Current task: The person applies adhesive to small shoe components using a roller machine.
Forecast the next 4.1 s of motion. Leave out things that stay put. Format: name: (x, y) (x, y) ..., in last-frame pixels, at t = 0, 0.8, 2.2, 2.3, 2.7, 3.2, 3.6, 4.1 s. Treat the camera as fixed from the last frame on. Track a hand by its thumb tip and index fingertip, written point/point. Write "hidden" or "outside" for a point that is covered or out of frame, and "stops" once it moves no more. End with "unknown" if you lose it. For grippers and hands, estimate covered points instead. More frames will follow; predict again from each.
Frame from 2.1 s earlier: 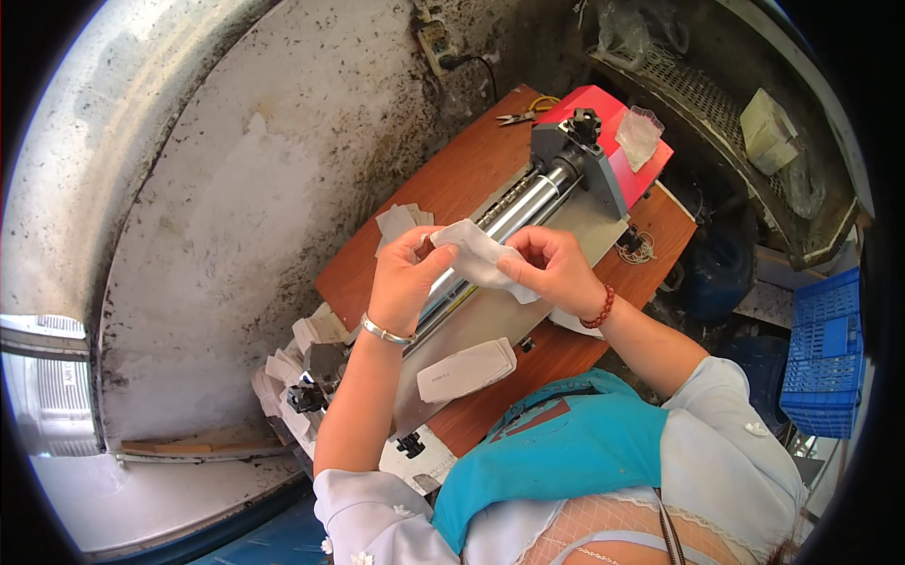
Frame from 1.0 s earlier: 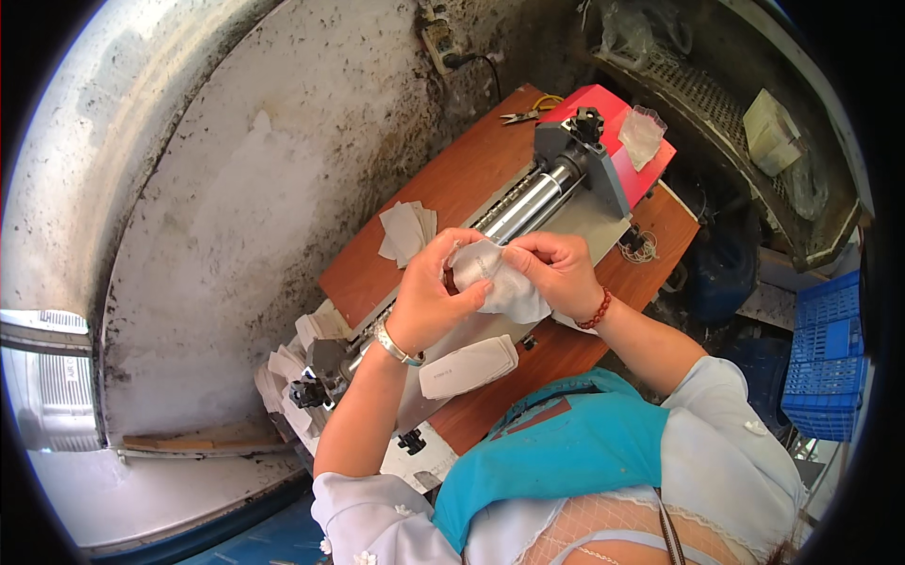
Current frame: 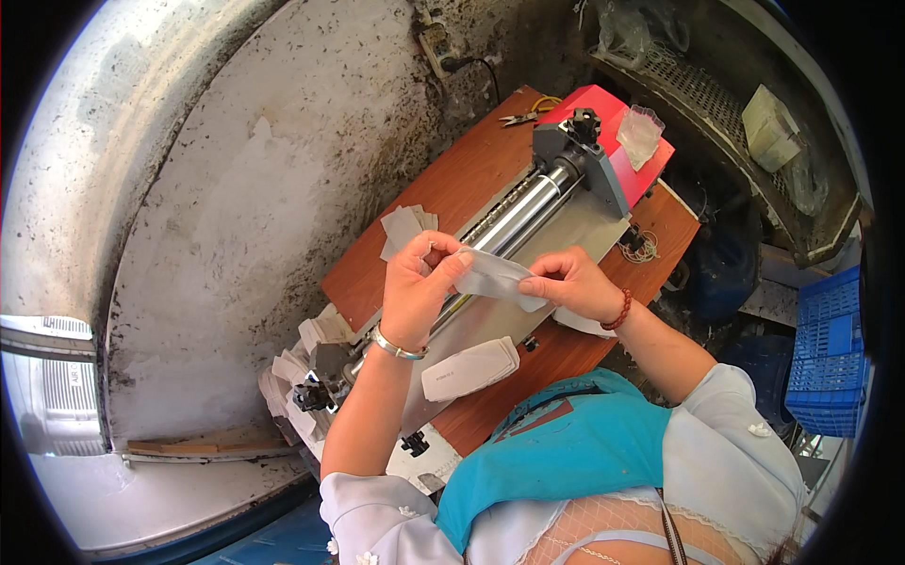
white fabric shoe piece: (498, 277) (437, 235) (403, 233) (398, 229) (398, 229) (398, 229) hidden hidden
white fabric shoe piece: (470, 369) (470, 369) (470, 369) (460, 372) (501, 323) (446, 256) (376, 205) (403, 231)
white fabric shoe piece: hidden hidden hidden hidden (466, 372) (466, 372) (466, 372) (508, 323)
left hand: (469, 259)/(463, 257) (406, 218)/(402, 218) (405, 246)/(409, 242) (409, 242)/(414, 237) (441, 253)/(445, 250) (436, 258)/(436, 248) (368, 214)/(367, 211) (409, 244)/(409, 239)
right hand: (523, 287)/(527, 293) (525, 268)/(530, 281) (488, 362)/(485, 351) (491, 360)/(489, 353) (525, 303)/(531, 307) (507, 316)/(506, 305) (492, 356)/(487, 347) (537, 307)/(539, 311)

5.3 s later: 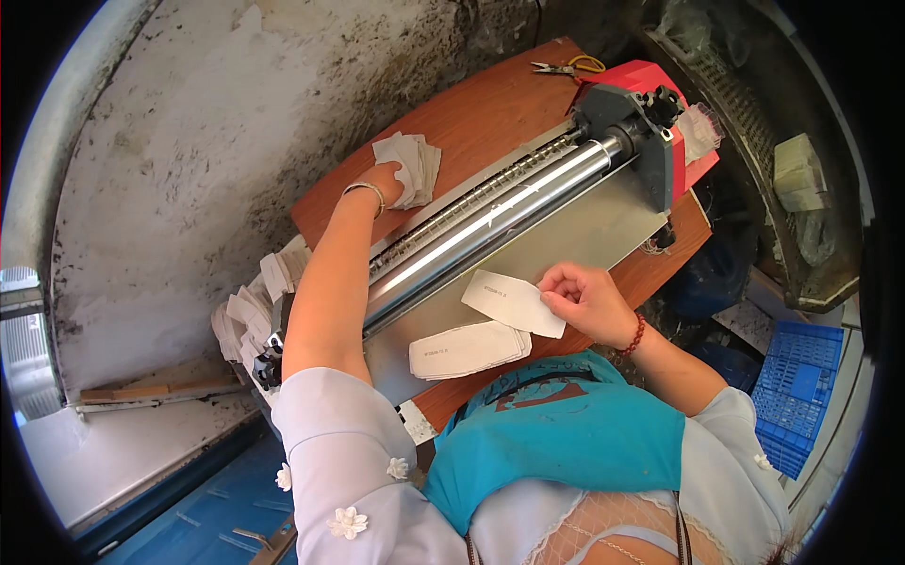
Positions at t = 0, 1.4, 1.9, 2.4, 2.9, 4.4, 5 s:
white fabric shoe piece: (513, 304) (400, 155) hidden hidden hidden hidden hidden
white fabric shoe piece: (467, 349) (504, 276) (446, 185) (385, 152) (403, 160) hidden hidden
white fabric shoe piece: hidden (466, 349) (466, 349) (466, 349) (459, 347) (394, 159) (394, 159)
white fabric shoe piece: hidden hidden hidden hidden hidden (458, 356) (524, 301)
left hand: (397, 186)/(396, 173) (455, 213)/(449, 207) (416, 177)/(419, 173) (379, 157)/(381, 150) (400, 177)/(400, 169) (428, 191)/(431, 179) (452, 202)/(451, 191)
right hand: (542, 300)/(542, 298) (538, 273)/(536, 264) (512, 314)/(514, 298) (494, 338)/(488, 324) (493, 344)/(486, 324) (504, 332)/(492, 322) (552, 282)/(554, 284)

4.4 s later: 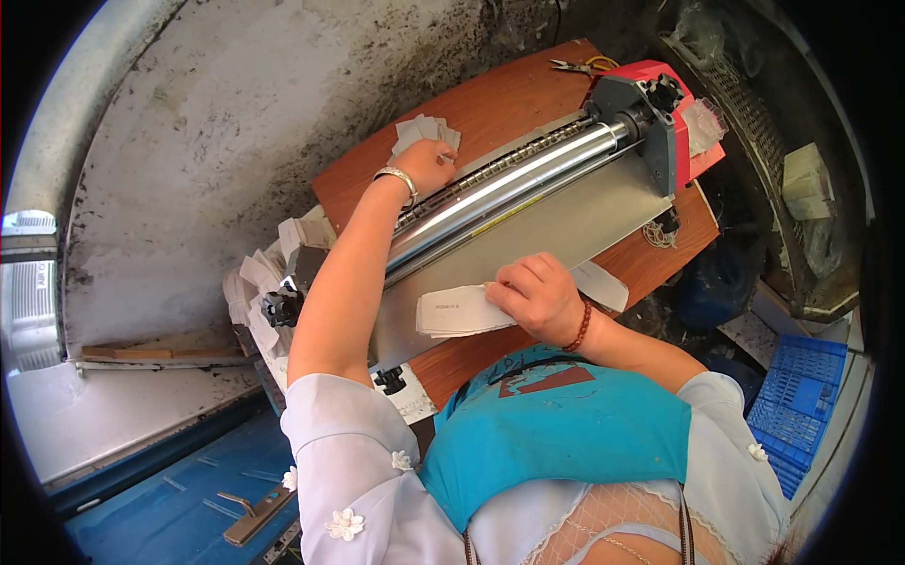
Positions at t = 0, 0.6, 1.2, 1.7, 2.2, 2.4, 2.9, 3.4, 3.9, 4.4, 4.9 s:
white fabric shoe piece: (464, 309) (531, 264) (458, 158) (421, 141) (423, 136) (423, 136) (423, 136) hidden hidden hidden hidden
white fabric shoe piece: hidden (466, 308) (466, 308) (466, 308) (463, 311) (479, 291) (528, 222) (420, 127) (421, 137) hidden hidden
white fabric shoe piece: hidden hidden hidden hidden hidden (474, 311) (474, 311) (469, 305) (528, 234) (456, 136) (420, 141)
left hand: (446, 167)/(449, 157) (468, 177)/(467, 169) (425, 141)/(429, 136) (422, 172)/(424, 161) (425, 155)/(417, 136) (430, 151)/(423, 129) (475, 180)/(475, 180) (396, 113)/(395, 109) (436, 160)/(432, 157) (433, 131)/(431, 128) (421, 168)/(419, 148)
right hand: (510, 298)/(499, 287) (559, 253)/(560, 256) (503, 299)/(502, 285) (513, 300)/(500, 288) (510, 310)/(500, 301) (515, 289)/(513, 281) (557, 227)/(555, 217) (505, 302)/(504, 293) (555, 234)/(551, 228) (506, 306)/(505, 291) (505, 301)/(507, 293)

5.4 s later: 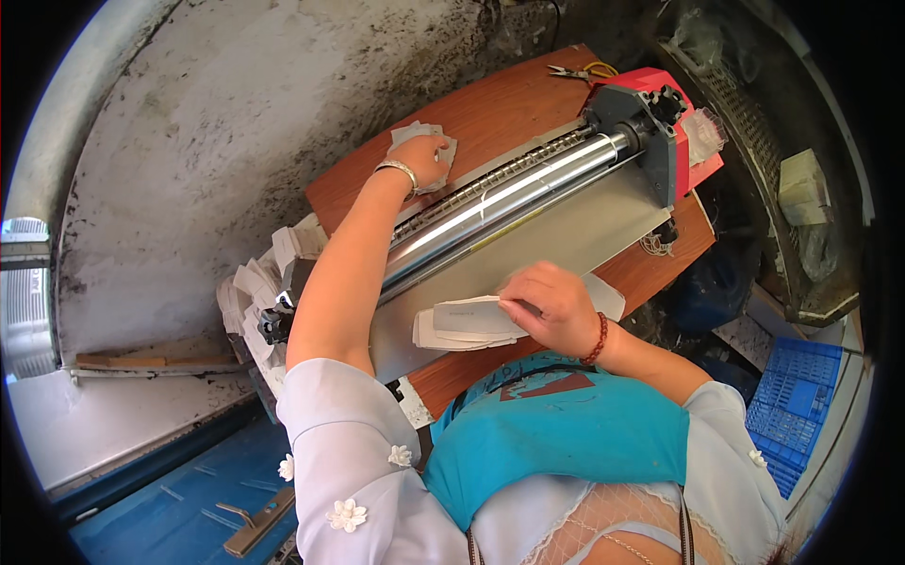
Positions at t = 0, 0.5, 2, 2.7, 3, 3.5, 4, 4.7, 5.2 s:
white fabric shoe piece: (478, 316) (521, 258) (409, 138) (419, 145) (417, 138) hidden hidden hidden hidden
white fabric shoe piece: hidden (487, 318) (487, 318) (485, 306) (518, 266) (456, 165) (419, 151) hidden hidden
white fabric shoe piece: hidden hidden hidden (465, 325) (465, 325) (465, 325) (522, 281) (442, 141) (415, 150)
left hand: (441, 166)/(442, 149) (473, 188)/(469, 184) (393, 122)/(393, 119) (416, 168)/(425, 158) (457, 173)/(455, 170) (427, 153)/(425, 148) (423, 176)/(419, 162) (423, 150)/(422, 146) (413, 173)/(413, 148)
right hand: (509, 301)/(510, 298) (546, 243)/(546, 236) (533, 283)/(532, 276) (514, 303)/(516, 296) (541, 256)/(540, 252) (497, 315)/(500, 303) (555, 280)/(555, 279) (497, 320)/(497, 301) (499, 317)/(501, 312)

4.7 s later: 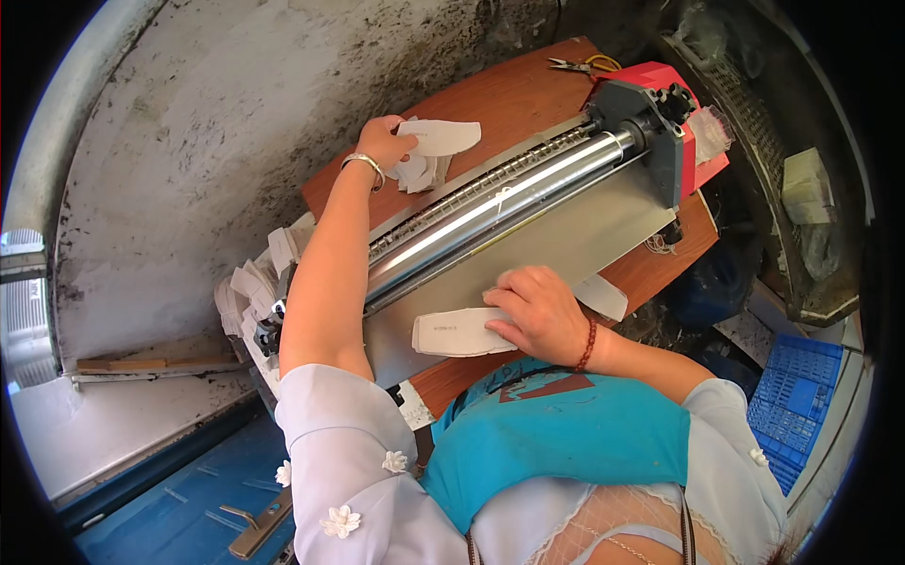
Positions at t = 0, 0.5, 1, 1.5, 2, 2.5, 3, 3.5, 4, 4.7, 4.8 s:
white fabric shoe piece: (440, 137) (412, 146) (410, 134) hidden hidden hidden hidden hidden hidden hidden hidden
white fabric shoe piece: (465, 331) (466, 330) (522, 262) (443, 146) (410, 145) hidden hidden hidden hidden hidden hidden
white fabric shoe piece: hidden hidden (470, 329) (470, 329) (529, 273) (462, 177) (410, 148) stops
white fabric shoe piece: hidden hidden hidden hidden (462, 335) (462, 335) (476, 318) (477, 309) (479, 310) (503, 293) (504, 291)
left hand: (420, 146)/(419, 141) (411, 169)/(411, 143) (465, 176)/(459, 181) (411, 135)/(410, 131) (423, 171)/(419, 165) (440, 173)/(441, 169) (411, 177)/(410, 161) (422, 165)/(423, 152) (429, 166)/(433, 152) (461, 181)/(464, 175) (459, 180)/(463, 173)
right hand: (498, 322)/(498, 304) (500, 320)/(502, 316) (542, 249)/(546, 245) (497, 326)/(499, 315) (554, 267)/(555, 262) (492, 337)/(489, 319) (507, 317)/(505, 298) (513, 329)/(507, 320) (511, 323)/(511, 322) (543, 309)/(532, 298) (543, 305)/(529, 296)

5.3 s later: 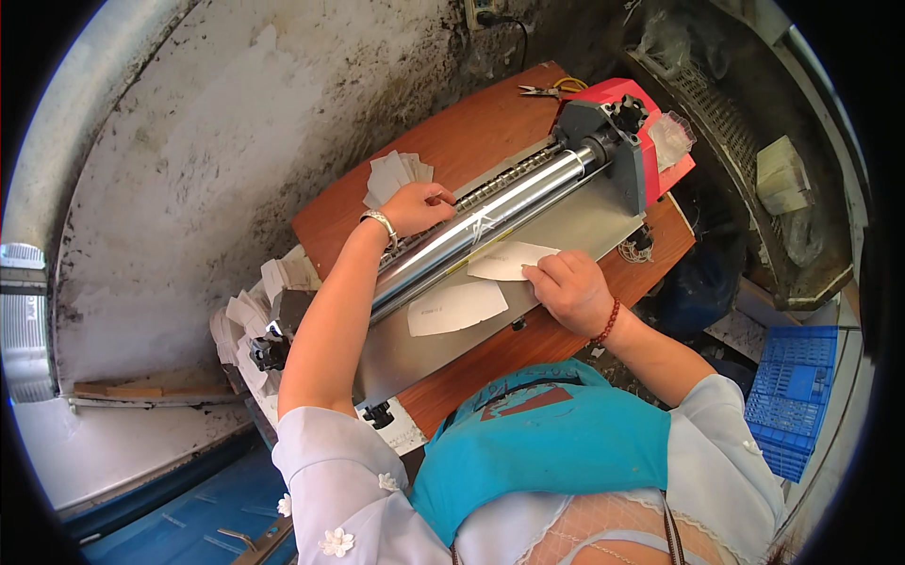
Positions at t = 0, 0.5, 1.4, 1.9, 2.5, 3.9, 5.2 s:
white fabric shoe piece: (512, 261) (451, 184) (396, 169) hidden hidden hidden hidden
white fabric shoe piece: (457, 307) (452, 308) (495, 257) (390, 174) (402, 176) (392, 169) hidden
stack of white fabric shoe pieces: hidden hidden hidden (570, 308) (561, 326) (454, 329) (454, 329)
white fabric shoe piece: hidden hidden hidden hidden hidden (496, 270) (396, 173)
left hand: (447, 208)/(449, 200) (421, 179)/(422, 173) (447, 214)/(447, 213) (375, 158)/(374, 150) (400, 187)/(401, 177) (442, 207)/(440, 212) (407, 192)/(410, 175)
right hand: (543, 283)/(532, 267) (490, 304)/(489, 282) (520, 255)/(523, 251) (572, 322)/(581, 289) (571, 338)/(574, 316) (509, 259)/(514, 253) (495, 320)/(487, 311)

